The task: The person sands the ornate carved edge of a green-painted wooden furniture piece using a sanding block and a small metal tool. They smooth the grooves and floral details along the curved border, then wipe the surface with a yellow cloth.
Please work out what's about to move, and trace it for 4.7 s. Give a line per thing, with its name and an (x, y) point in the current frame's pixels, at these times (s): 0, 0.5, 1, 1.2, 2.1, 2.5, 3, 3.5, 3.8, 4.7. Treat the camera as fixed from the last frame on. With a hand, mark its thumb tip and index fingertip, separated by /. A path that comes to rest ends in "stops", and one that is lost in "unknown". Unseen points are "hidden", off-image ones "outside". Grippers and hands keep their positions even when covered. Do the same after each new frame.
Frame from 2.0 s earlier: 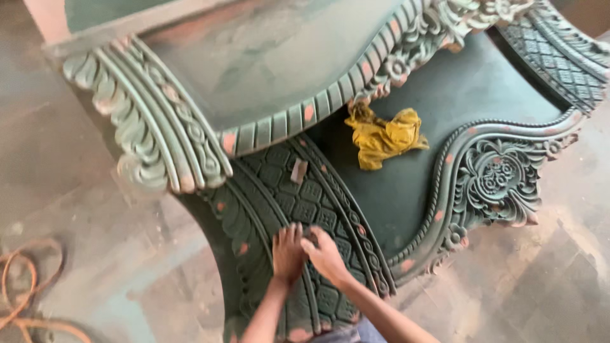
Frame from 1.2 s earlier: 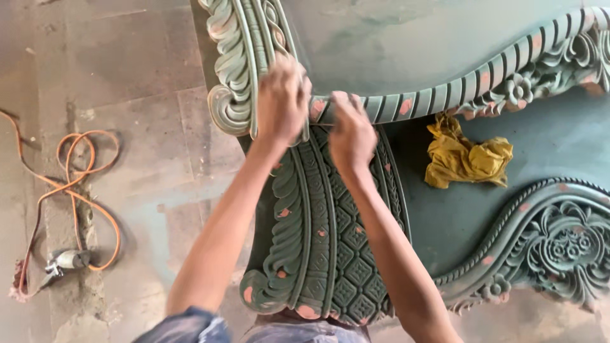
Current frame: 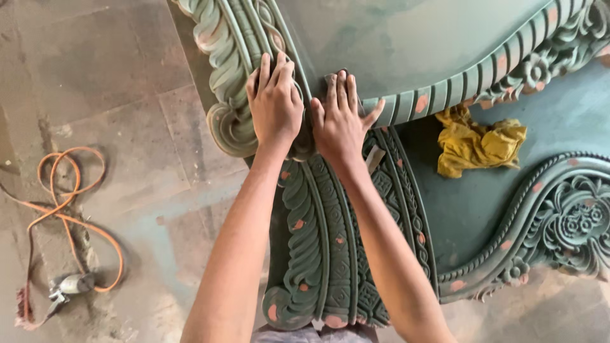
dark folded sandpaper: (335, 81) (341, 107) (330, 120) (330, 94) (338, 101) (331, 103) (351, 127) (368, 112) (331, 102) hidden
right hand: (315, 113)/(335, 87) (325, 129)/(347, 99) (309, 143)/(321, 110) (317, 129)/(333, 99) (337, 122)/(349, 93) (318, 127)/(331, 97) (350, 153)/(346, 122) (352, 149)/(354, 114) (338, 147)/(321, 108) (390, 147)/(409, 99)

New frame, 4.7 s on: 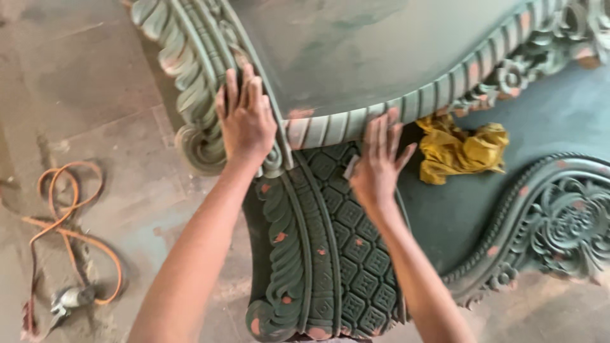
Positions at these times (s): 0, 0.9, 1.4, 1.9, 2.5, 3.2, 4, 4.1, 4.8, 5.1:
dark folded sandpaper: hidden hidden (394, 90) (356, 111) (313, 135) (354, 118) (406, 96) (404, 95) (395, 89) (401, 107)
left hand: (262, 96)/(257, 78) (297, 88)/(246, 66) (295, 89)/(247, 66) (296, 90)/(249, 66) (297, 89)/(249, 68) (297, 92)/(251, 68) (295, 94)/(258, 74) (294, 96)/(259, 74) (356, 110)/(345, 80) (387, 78)/(366, 49)
right hand: (367, 157)/(381, 110) (375, 148)/(382, 108) (377, 143)/(383, 95) (362, 155)/(369, 111) (331, 166)/(318, 131) (405, 133)/(414, 87) (396, 126)/(391, 86) (388, 134)/(390, 92) (387, 138)/(387, 92) (403, 141)/(406, 94)

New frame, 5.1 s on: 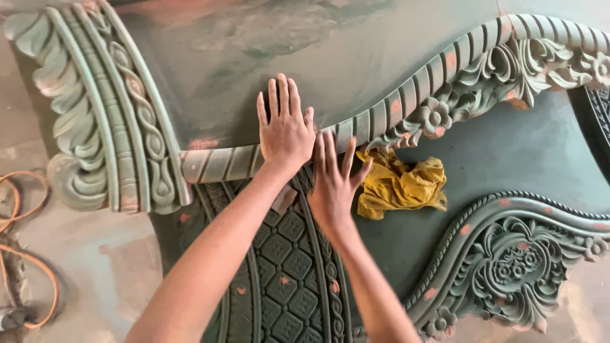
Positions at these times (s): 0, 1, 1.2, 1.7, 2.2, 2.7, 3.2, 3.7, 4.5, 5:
left hand: (310, 111)/(288, 79) (321, 100)/(288, 75) (320, 101)/(288, 78) (320, 100)/(290, 76) (319, 102)/(289, 76) (319, 103)/(291, 76) (316, 103)/(294, 81) (327, 108)/(308, 77) (324, 104)/(308, 76) (324, 100)/(308, 76)
right hand: (331, 175)/(328, 128) (350, 152)/(362, 115) (343, 167)/(360, 131) (352, 168)/(360, 125) (358, 135)/(384, 116) (346, 121)/(386, 106) (373, 102)/(408, 95) (363, 115)/(386, 94) (366, 117)/(389, 97) (363, 125)/(372, 102)

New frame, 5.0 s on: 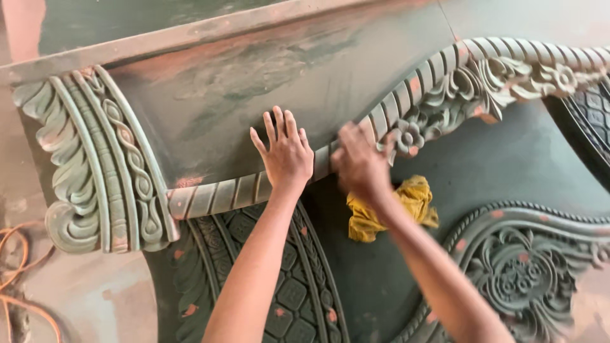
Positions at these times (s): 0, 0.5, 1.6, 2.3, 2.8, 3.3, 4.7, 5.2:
dark folded sandpaper: hidden hidden (424, 69) (349, 104) (356, 131) hidden (448, 73) (451, 66)
left hand: (302, 131)/(285, 111) (316, 121)/(283, 105) (341, 119)/(304, 100) (342, 116)/(320, 98) (357, 137)/(360, 114) (414, 125)/(415, 90) (448, 86)/(458, 64) (454, 76)/(459, 59)
right hand: (342, 151)/(348, 128) (377, 116)/(385, 91) (400, 95)/(412, 70) (344, 121)/(351, 101) (441, 76)/(460, 66) (431, 85)/(453, 73) (454, 92)/(457, 85) (453, 92)/(456, 85)

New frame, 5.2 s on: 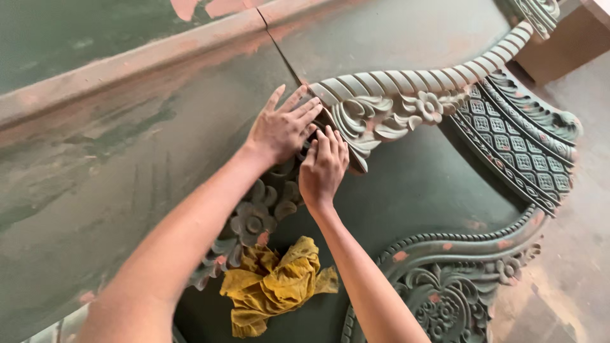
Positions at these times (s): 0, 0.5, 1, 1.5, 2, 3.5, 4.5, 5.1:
dark folded sandpaper: (307, 112) (291, 99) hidden hidden hidden (153, 272) (138, 325) (120, 333)
left hand: (311, 124)/(315, 102) (300, 113)/(294, 87) (300, 135)/(300, 102) (300, 159)/(304, 122) (281, 158)/(283, 124) (171, 323)/(164, 269) outside/(145, 325) (102, 339)/(93, 332)
right hand: (316, 142)/(320, 131) (314, 143)/(319, 132) (313, 142)/(316, 134) (313, 139)/(315, 135) (314, 137)/(316, 135) (317, 132)/(320, 132) (319, 126)/(325, 127) (310, 123)/(320, 122)

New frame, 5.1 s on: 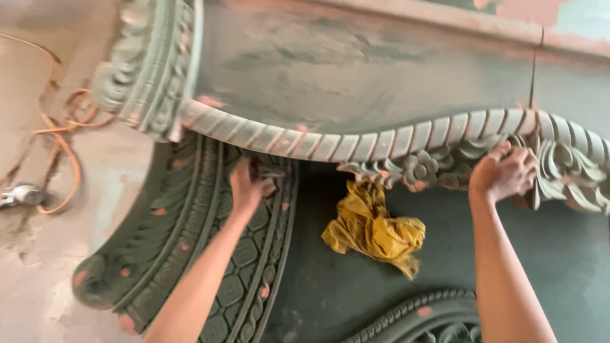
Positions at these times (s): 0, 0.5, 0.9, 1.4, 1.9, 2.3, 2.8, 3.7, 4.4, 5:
dark folded sandpaper: (268, 172) (274, 252) (222, 269) (207, 270) (163, 278) (192, 245) (148, 278) (201, 277) (234, 333) outside
left hand: (259, 167)/(258, 159) (269, 244)/(276, 242) (213, 248)/(228, 238) (206, 246)/(218, 216) (186, 231)/(207, 248) (184, 218)/(189, 247) (143, 217)/(170, 255) (205, 286)/(209, 281) outside outside
right hand: (507, 142)/(513, 148) (395, 222)/(396, 208) (241, 282)/(244, 279) (181, 310)/(198, 293) (147, 318)/(150, 301) (324, 340)/(327, 331) (182, 313)/(212, 288) (191, 303)/(204, 285) (227, 342)/(242, 336) outside

